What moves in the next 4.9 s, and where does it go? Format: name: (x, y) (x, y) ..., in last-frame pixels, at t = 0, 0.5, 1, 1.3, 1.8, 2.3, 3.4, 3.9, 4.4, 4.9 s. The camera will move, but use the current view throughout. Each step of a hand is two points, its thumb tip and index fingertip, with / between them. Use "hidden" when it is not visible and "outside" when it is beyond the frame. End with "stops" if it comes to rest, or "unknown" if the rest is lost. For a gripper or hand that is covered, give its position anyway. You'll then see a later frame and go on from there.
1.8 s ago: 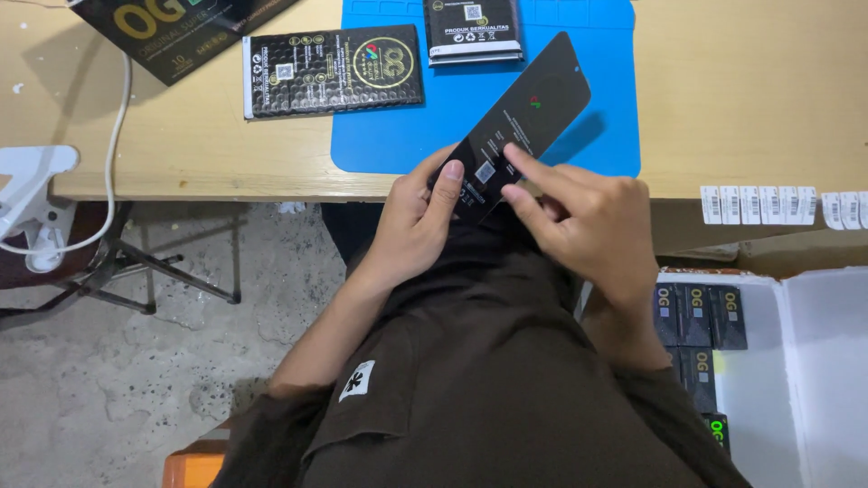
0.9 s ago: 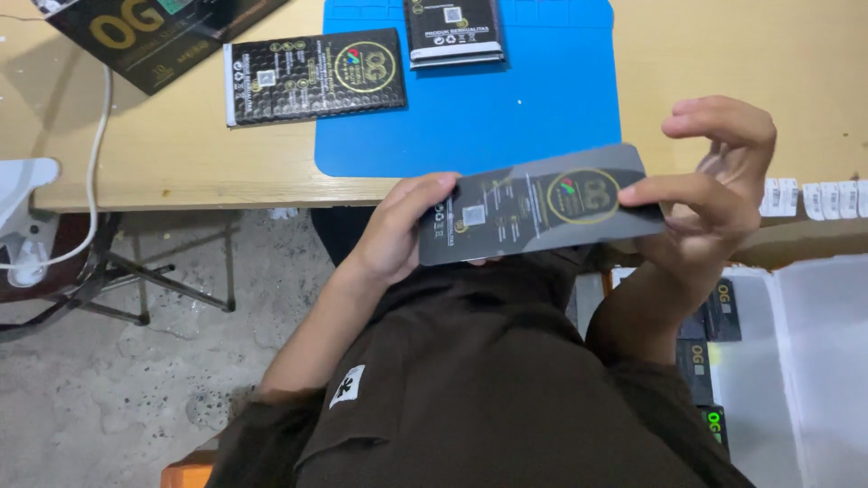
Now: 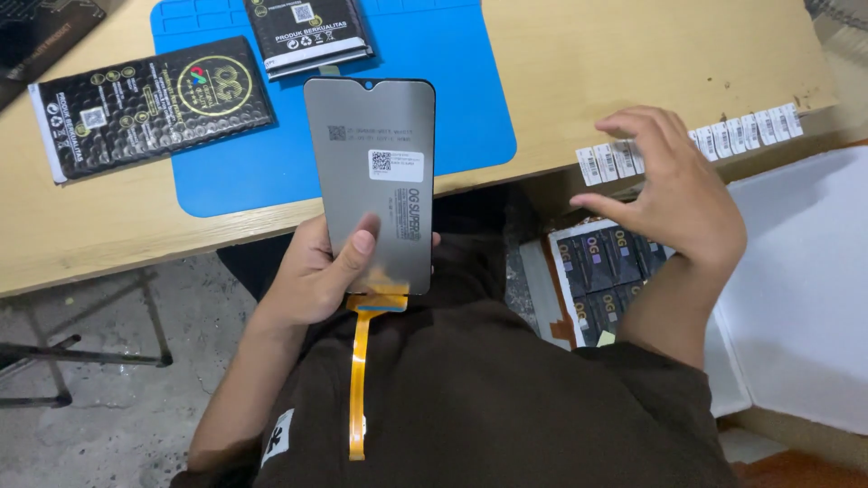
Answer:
phone screen with orange flex cable: (373, 187) (391, 185) (404, 175) (406, 175) (408, 183) (410, 181) (488, 60) hidden hidden hidden
black OG bubble pouch: (153, 108) (153, 108) (153, 108) (153, 108) (153, 108) (153, 108) (275, 147) (311, 138) hidden hidden
small white barcode sticker: hidden (688, 176) (421, 190) (415, 185) (410, 196) (411, 191) (494, 72) hidden hidden hidden
left hand: (367, 236)/(409, 194) (381, 230)/(408, 220) (391, 209)/(377, 247) (399, 214)/(381, 249) (395, 223)/(372, 259) (385, 217)/(370, 253) (386, 159)/(303, 71) (362, 158)/(325, 62) outside outside
right hand: (577, 204)/(600, 128) (649, 176)/(663, 187) (411, 187)/(419, 170) (405, 183)/(424, 163) (430, 189)/(427, 138) (423, 200)/(432, 150) (497, 89)/(593, 43) (418, 165)/(420, 136) (413, 152)/(411, 132) (406, 155)/(403, 144)

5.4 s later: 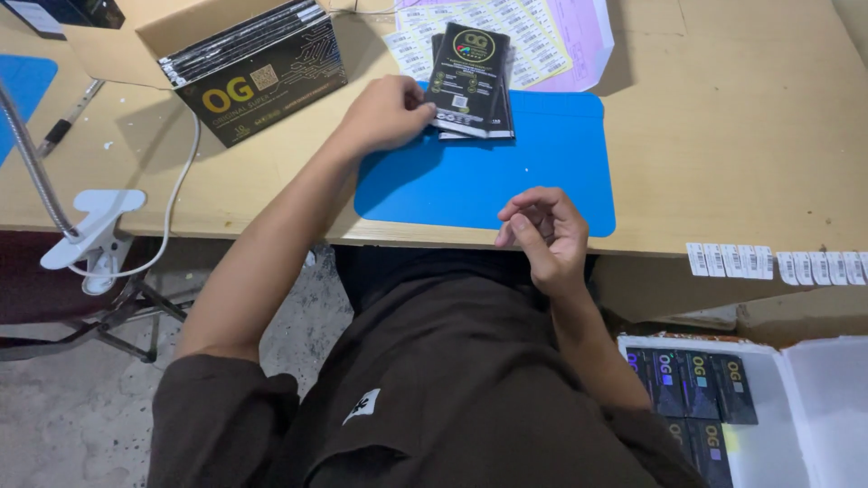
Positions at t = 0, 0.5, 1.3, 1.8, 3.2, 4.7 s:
black OG bubble pouch: (469, 80) (505, 176) (462, 216) (464, 217) (472, 215) (298, 90)
left hand: (433, 107)/(425, 113) (414, 188)/(438, 171) (487, 256)/(500, 172) (472, 254)/(498, 176) (464, 248)/(510, 178) (484, 250)/(491, 226)
right hand: (516, 214)/(514, 205) (604, 200)/(607, 165) (546, 219)/(534, 198) (558, 224)/(538, 250) (535, 227)/(534, 233) (522, 216)/(542, 215)

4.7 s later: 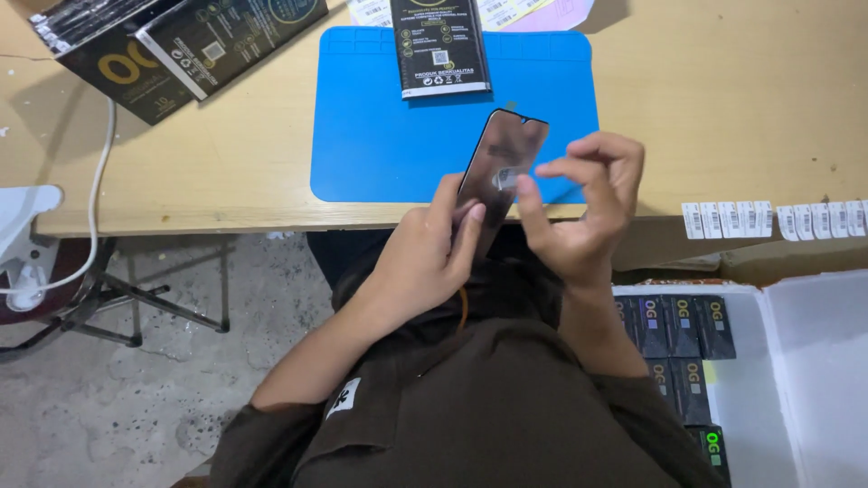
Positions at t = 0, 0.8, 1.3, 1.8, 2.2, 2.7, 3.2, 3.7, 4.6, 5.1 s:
phone screen with orange flex cable: (496, 176) (491, 169) (484, 169) (486, 189) (503, 198) (505, 197) (458, 166) (494, 116) (525, 106) (530, 100)
left hand: (476, 214)/(483, 185) (469, 217)/(475, 184) (464, 216)/(471, 184) (473, 220)/(481, 193) (481, 227)/(488, 212) (480, 227)/(491, 211) (449, 194)/(452, 179) (469, 223)/(486, 231) (459, 227)/(477, 225) (461, 303)/(476, 296)
right hand: (518, 173)/(542, 170) (494, 180)/(501, 191) (483, 188)/(496, 178) (519, 185)/(560, 116) (506, 198)/(523, 169) (502, 203)/(518, 172) (478, 232)/(483, 216) (514, 175)/(504, 156) (537, 156)/(532, 144) (550, 141)/(542, 122)

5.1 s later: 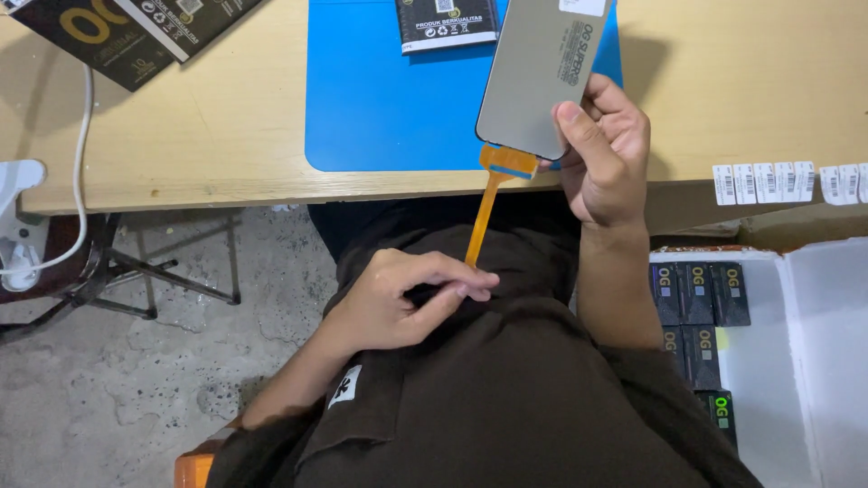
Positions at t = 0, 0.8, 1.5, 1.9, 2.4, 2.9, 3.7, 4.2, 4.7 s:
phone screen with orange flex cable: (544, 57) (520, 77) (466, 159) (520, 121) (460, 100) (483, 106) (471, 79) (469, 86) (466, 79)
clear printed protective film: hidden hidden hidden hidden (460, 100) (483, 106) (475, 162) (467, 183) (457, 183)
left hand: (467, 286)/(483, 278) (514, 346)/(526, 308) (506, 212)/(516, 223) (504, 203)/(512, 198) (368, 112)/(368, 86) (439, 155)/(434, 133) (416, 158)/(407, 125) (411, 159)/(401, 114) (404, 159)/(392, 122)
right hand: (565, 104)/(557, 83) (540, 124)/(529, 93) (524, 186)/(488, 189) (540, 192)/(525, 151) (564, 117)/(570, 104) (566, 97)/(571, 114) (586, 153)/(591, 141) (567, 192)/(581, 181) (555, 194)/(568, 184)

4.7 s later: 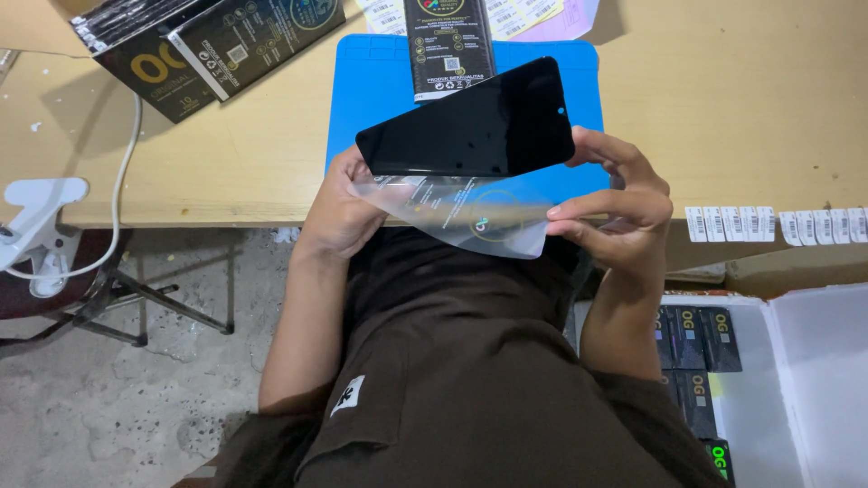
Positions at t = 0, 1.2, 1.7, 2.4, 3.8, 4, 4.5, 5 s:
phone screen with orange flex cable: (468, 125) (475, 204) (479, 202) (483, 192) (494, 146) (497, 153) (517, 192) (507, 166)
clear printed protective film: (458, 211) (478, 181) (485, 190) (490, 184) (494, 146) (497, 153) (517, 192) (507, 166)
left hand: (411, 190)/(402, 158) (399, 180)/(410, 192) (411, 160)/(444, 184) (411, 166)/(442, 181) (428, 179)/(457, 147) (433, 181)/(465, 148) (425, 181)/(463, 187) (423, 188)/(456, 163)
right hand: (544, 223)/(555, 215) (582, 149)/(580, 177) (592, 157)/(589, 183) (596, 160)/(591, 178) (507, 188)/(512, 144) (555, 155)/(559, 125) (601, 198)/(593, 165) (540, 168)/(548, 181)

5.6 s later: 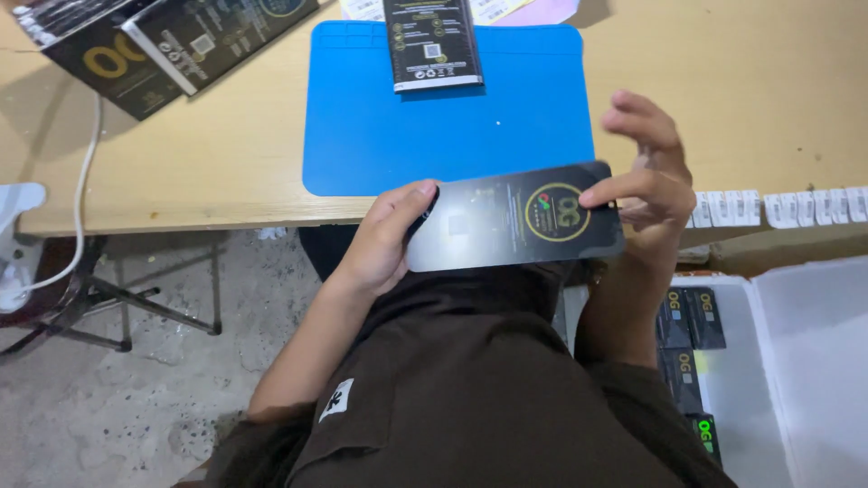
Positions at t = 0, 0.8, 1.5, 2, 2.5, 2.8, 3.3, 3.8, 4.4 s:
black OG bubble pouch: (220, 30) (220, 30) (220, 30) (220, 30) (220, 30) (220, 30) (220, 30) (220, 30) (252, 58)
phone screen with orange flex cable: (513, 217) (468, 186) (486, 189) (492, 186) (503, 197) (495, 194) (532, 192) (594, 141) (585, 141)
small white barcode sticker: hidden hidden (580, 209) (502, 198) (504, 207) (499, 205) (531, 204) (607, 155) (601, 155)
left hand: (431, 185)/(447, 209) (447, 200)/(467, 181) (464, 209)/(480, 208) (466, 206)/(485, 207) (470, 218)/(482, 225) (467, 212)/(478, 230) (485, 200)/(499, 218) (330, 36)/outside (280, 47)/(267, 62)
right hand: (578, 222)/(584, 196) (650, 241)/(675, 192) (557, 278)/(581, 233) (494, 200)/(516, 178) (503, 204)/(552, 132) (521, 193)/(542, 166) (542, 209)/(567, 167) (610, 159)/(697, 75) (605, 158)/(684, 73)

